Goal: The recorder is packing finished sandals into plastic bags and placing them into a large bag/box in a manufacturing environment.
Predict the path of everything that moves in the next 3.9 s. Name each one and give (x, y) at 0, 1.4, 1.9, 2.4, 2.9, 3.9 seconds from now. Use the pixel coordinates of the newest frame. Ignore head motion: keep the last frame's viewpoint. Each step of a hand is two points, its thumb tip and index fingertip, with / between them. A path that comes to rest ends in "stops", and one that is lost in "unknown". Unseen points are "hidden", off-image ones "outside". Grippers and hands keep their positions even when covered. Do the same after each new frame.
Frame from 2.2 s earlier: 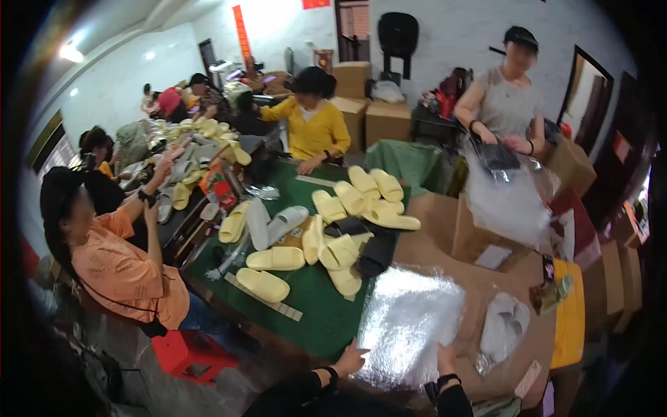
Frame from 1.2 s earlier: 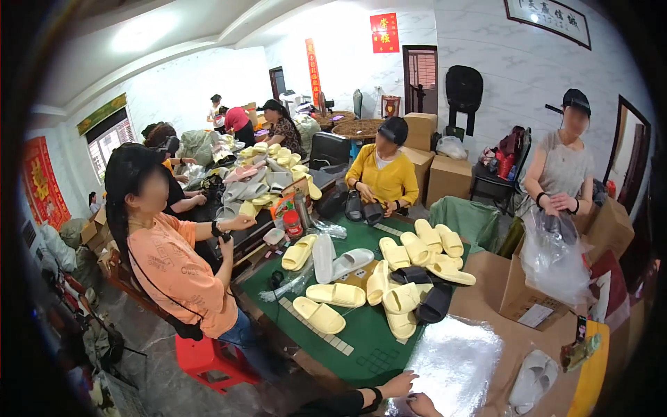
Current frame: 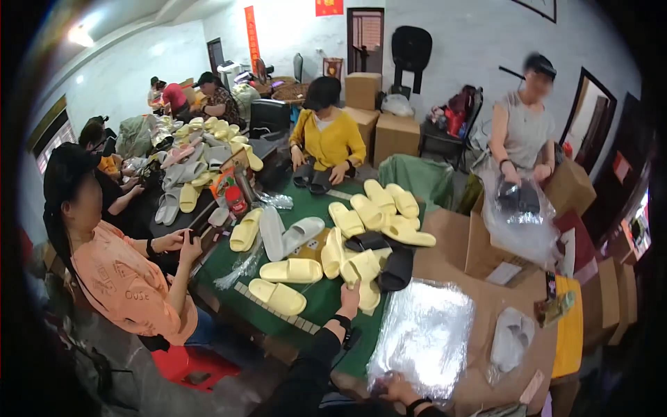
pair of yellow slide sandals: (350, 263) (473, 318) (425, 340) stops
left hand: (359, 282)/(350, 282) (427, 314)/(431, 315) (378, 340)/(375, 341) (405, 271)/(412, 270) (422, 319)/(430, 312) (418, 379)/(423, 378)
right hand: (380, 395)/(377, 377) (377, 389)/(378, 371) (381, 388)/(379, 372) (381, 355)/(381, 350) (395, 355)/(398, 349) (347, 352)/(349, 356)

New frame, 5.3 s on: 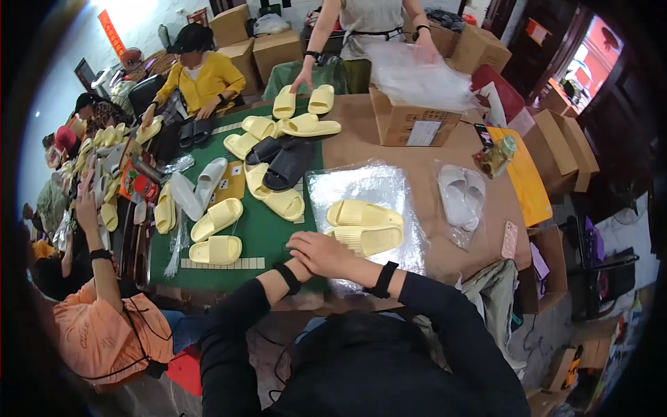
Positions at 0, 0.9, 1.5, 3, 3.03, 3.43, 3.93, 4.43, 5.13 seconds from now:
left hand: (329, 257)/(334, 254) (373, 274)/(375, 274) (370, 276)/(378, 271) (365, 290)/(364, 269) (365, 289)/(365, 268) (362, 296)/(354, 267) (355, 279)/(353, 267) unknown
right hand: (296, 258)/(294, 251) (309, 299)/(304, 289) (314, 302)/(308, 285) (374, 232)/(369, 228) (375, 232)/(370, 228) (375, 235)/(370, 229) (368, 232)/(367, 230) (372, 235)/(370, 228) (372, 237)/(369, 230)

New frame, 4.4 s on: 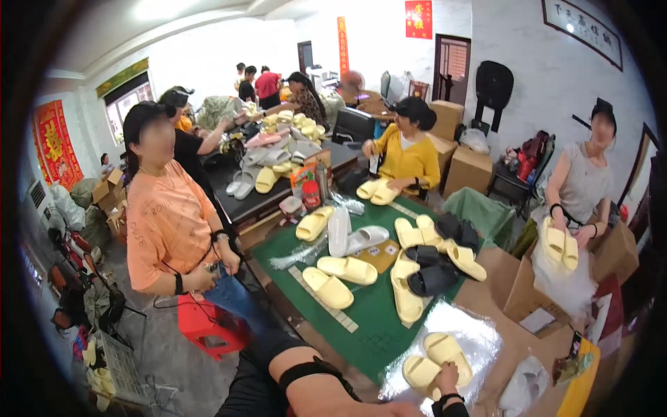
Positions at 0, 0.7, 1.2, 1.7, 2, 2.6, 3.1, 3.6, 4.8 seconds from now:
pair of yellow slide sandals: (437, 367) (437, 367) (437, 363) (440, 339) (436, 346) (435, 363) (437, 368) stops
right hand: (440, 372)/(442, 366) (439, 373)/(442, 367) (433, 379)/(443, 363) (431, 342)/(436, 324) (428, 342)/(431, 326) (444, 381)/(449, 371) (433, 379)/(438, 370) stops

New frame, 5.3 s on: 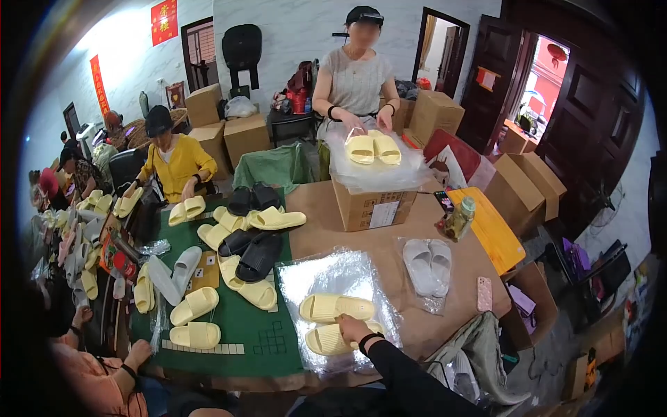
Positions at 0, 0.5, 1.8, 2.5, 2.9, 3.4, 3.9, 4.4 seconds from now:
pair of yellow slide sandals: (339, 322) (336, 325) (360, 333) (355, 343) (371, 366) (390, 336) (385, 351) (393, 338)
clear plastic bag: (336, 309) (336, 309) (331, 303) (343, 296) (344, 306) (342, 309) (350, 305) (351, 308)
left hand: (168, 388)/(178, 381) outside/(318, 408) (323, 349)/(331, 338) (312, 329)/(316, 322) (329, 348)/(334, 332) (347, 352)/(354, 330) (335, 346)/(339, 328) (340, 348)/(344, 327)
right hand: (345, 332)/(337, 322) (339, 332)/(332, 322) (369, 331)/(362, 328) (363, 340)/(356, 337) (380, 357)/(375, 357) (389, 342)/(386, 334) (391, 349)/(386, 342) (392, 341)/(392, 336)

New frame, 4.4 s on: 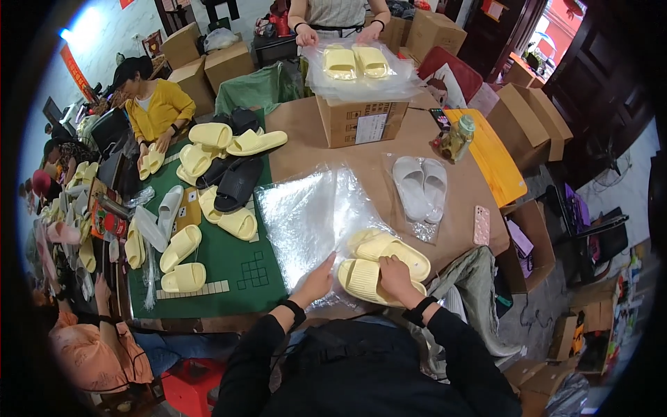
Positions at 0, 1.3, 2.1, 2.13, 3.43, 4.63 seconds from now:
pair of yellow slide sandals: (384, 268) (365, 255) (387, 258) (386, 259) (360, 223) (402, 155)
clear plastic bag: (339, 231) (345, 222) (340, 230) (340, 230) (354, 223) (410, 157)
left hand: (328, 277)/(332, 253) (346, 270)/(358, 261) (314, 235)/(318, 227) (315, 236)/(319, 227) (358, 286)/(373, 278) (323, 299)/(325, 285)
right hand: (383, 272)/(383, 266) (363, 260)/(367, 253) (388, 260)/(389, 254) (389, 261)/(390, 255) (359, 254)/(362, 243) (400, 168)/(400, 161)

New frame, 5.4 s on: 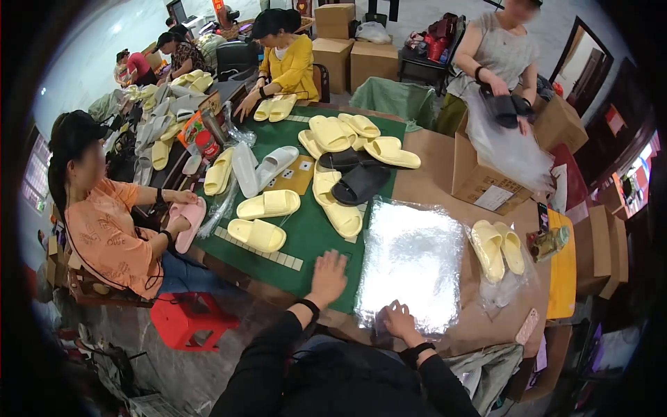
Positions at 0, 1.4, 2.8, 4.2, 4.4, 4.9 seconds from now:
pair of yellow slide sandals: (263, 219) (359, 261) (411, 272) (398, 340) (410, 344) (405, 339)
left hand: (345, 276)/(344, 256) (342, 248)/(356, 255) (356, 334)/(369, 326) (373, 296)/(378, 287) (386, 299)/(391, 295) (386, 290)/(389, 285)
right hand: (385, 321)/(388, 306) (373, 315)/(376, 304) (398, 283)/(399, 274) (414, 348)/(405, 338) (418, 352)/(409, 343) (414, 346)/(405, 339)

